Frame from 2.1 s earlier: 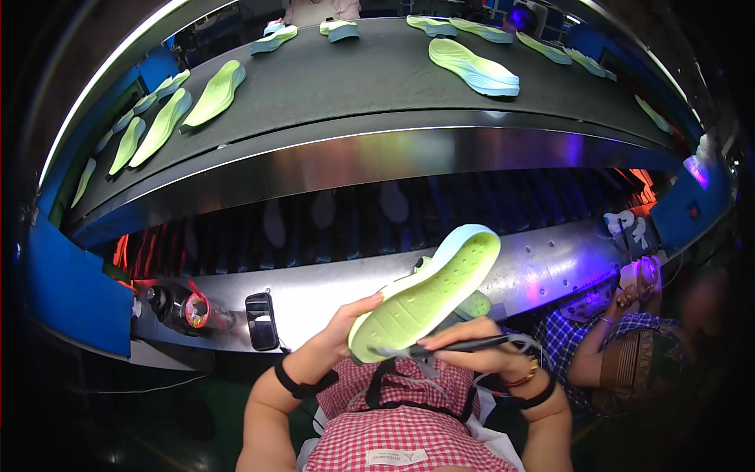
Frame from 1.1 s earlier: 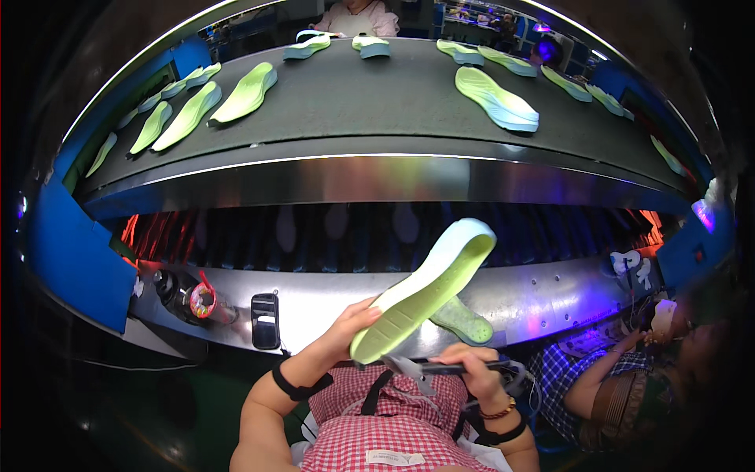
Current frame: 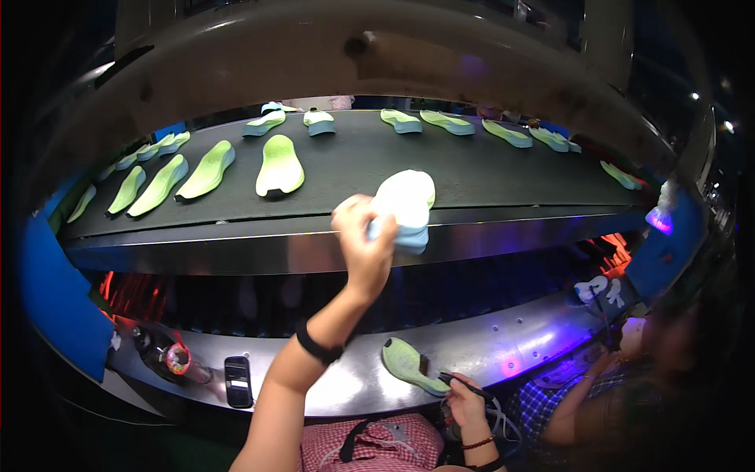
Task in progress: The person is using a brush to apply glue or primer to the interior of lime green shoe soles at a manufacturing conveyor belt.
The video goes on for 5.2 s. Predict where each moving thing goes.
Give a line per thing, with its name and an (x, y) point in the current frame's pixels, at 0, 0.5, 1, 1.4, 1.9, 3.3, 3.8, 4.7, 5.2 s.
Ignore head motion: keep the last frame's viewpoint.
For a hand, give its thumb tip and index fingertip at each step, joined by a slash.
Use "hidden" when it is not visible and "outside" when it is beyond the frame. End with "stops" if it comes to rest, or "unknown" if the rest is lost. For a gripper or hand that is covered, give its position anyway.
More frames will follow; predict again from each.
lime green and blue shoe sole: (403, 208) (369, 373) (375, 383) (357, 360) (359, 370) (367, 324) (405, 360) (383, 370) (362, 360)
black-handled glue brush: (458, 381) (457, 362) (403, 351) (377, 382) (387, 402) (403, 397) (434, 424) (440, 389) (434, 405)
left hand: (398, 220)/(384, 210) (336, 355)/(387, 367) (338, 362)/(390, 365) (322, 348)/(364, 343) (320, 348)/(368, 341) (306, 361)/(357, 347) (354, 366)/(385, 365) (324, 359)/(354, 362) (304, 345)/(329, 349)
right hand: (453, 382)/(454, 373) (455, 367)/(453, 355) (397, 353)/(396, 345) (375, 388)/(373, 380) (380, 399)/(375, 389) (403, 410)/(396, 394) (421, 430)/(409, 423) (440, 406)/(432, 398) (428, 415)/(422, 403)

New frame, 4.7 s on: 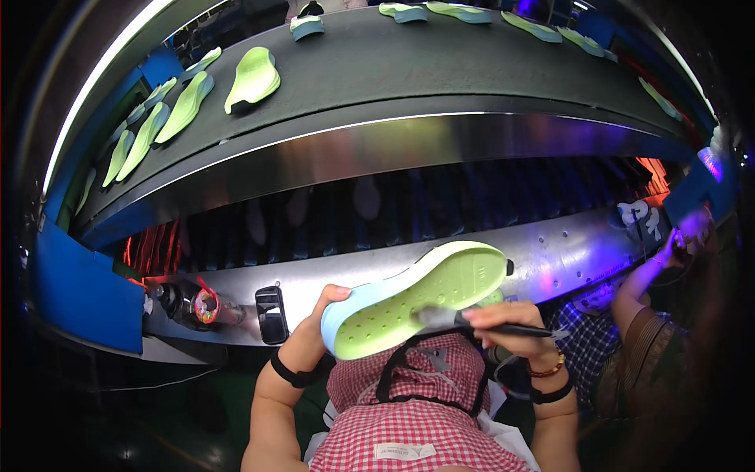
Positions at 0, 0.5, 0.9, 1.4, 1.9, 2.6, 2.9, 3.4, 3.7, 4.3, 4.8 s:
lime green and blue shoe sole: (415, 300) (392, 290) (398, 298) (376, 283) (372, 268) (357, 263) (356, 257) (386, 216) (391, 204) (423, 208) (453, 283)
black-handled glue brush: (481, 323) (473, 342) (446, 299) (450, 330) (441, 339) (472, 333) (475, 324) (461, 297) (458, 301) (476, 338) (505, 341)
left hand: (346, 289)/(382, 289) (324, 273)/(354, 273) (356, 265)/(408, 259) (324, 260)/(380, 243) (314, 255)/(376, 227) (299, 252)/(362, 223) (295, 251)/(364, 219) (342, 265)/(403, 232) (345, 243)/(402, 219) (371, 231)/(412, 221) (421, 267)/(439, 277)
right hand: (480, 343)/(471, 334) (466, 353)/(460, 339) (435, 305)/(432, 292) (438, 338)/(432, 326) (428, 345)/(421, 334) (452, 345)/(446, 332) (459, 339)/(452, 327) (458, 308)/(454, 292) (447, 316)/(443, 300) (461, 346)/(451, 334) (493, 345)/(472, 343)

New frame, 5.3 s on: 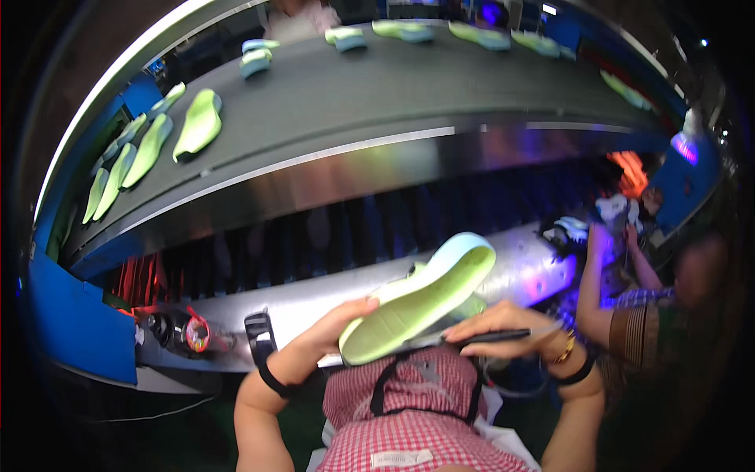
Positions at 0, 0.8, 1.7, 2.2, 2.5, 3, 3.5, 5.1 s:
lime green and blue shoe sole: (418, 300) (391, 265) (265, 84) stops
black-handled glue brush: (470, 337) (479, 316) (457, 301) (453, 300) (454, 298) (454, 297) (456, 298) (507, 279)
clear plastic cup with colorful red lid: (204, 336) (204, 336) (204, 336) (209, 339) (206, 337) (206, 333) (240, 319) (385, 286)
red plastic spoon: (193, 316) (193, 316) (193, 316) (197, 316) (199, 316) (203, 317) (250, 312) (428, 273)
left hand: (381, 304)/(401, 304) (339, 295)/(367, 282) (298, 367)/(304, 370) (246, 349)/(215, 356) (235, 339)/(208, 352) (229, 332)/(206, 343) (271, 327)/(248, 314) (391, 304)/(370, 274)
right hand: (466, 350)/(454, 340) (488, 321)/(485, 302) (474, 299)/(465, 306) (473, 297)/(464, 310) (477, 294)/(469, 310) (480, 291)/(471, 307) (471, 288)/(464, 308) (413, 310)/(415, 296)

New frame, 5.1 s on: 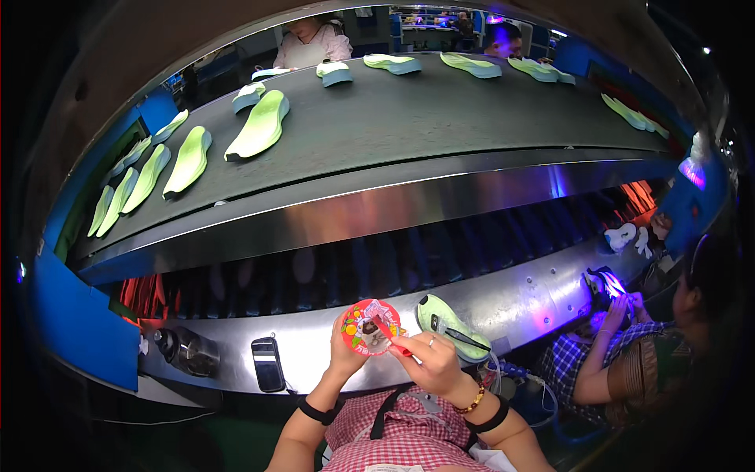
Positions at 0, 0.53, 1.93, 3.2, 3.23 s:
clear plastic cup with colorful red lid: (369, 328) (369, 328) (390, 330) (410, 316) (407, 316)
red plastic spoon: (388, 333) (395, 332) (416, 332) (446, 321) (443, 321)
left hand: (384, 341)/(363, 311) (382, 341)/(359, 310) (397, 347)/(376, 318) (406, 333)/(396, 304) (405, 334)/(393, 303)
right hand: (396, 352)/(398, 340) (403, 355)/(407, 343) (428, 335)/(432, 324) (449, 320)/(447, 311) (447, 319)/(445, 310)

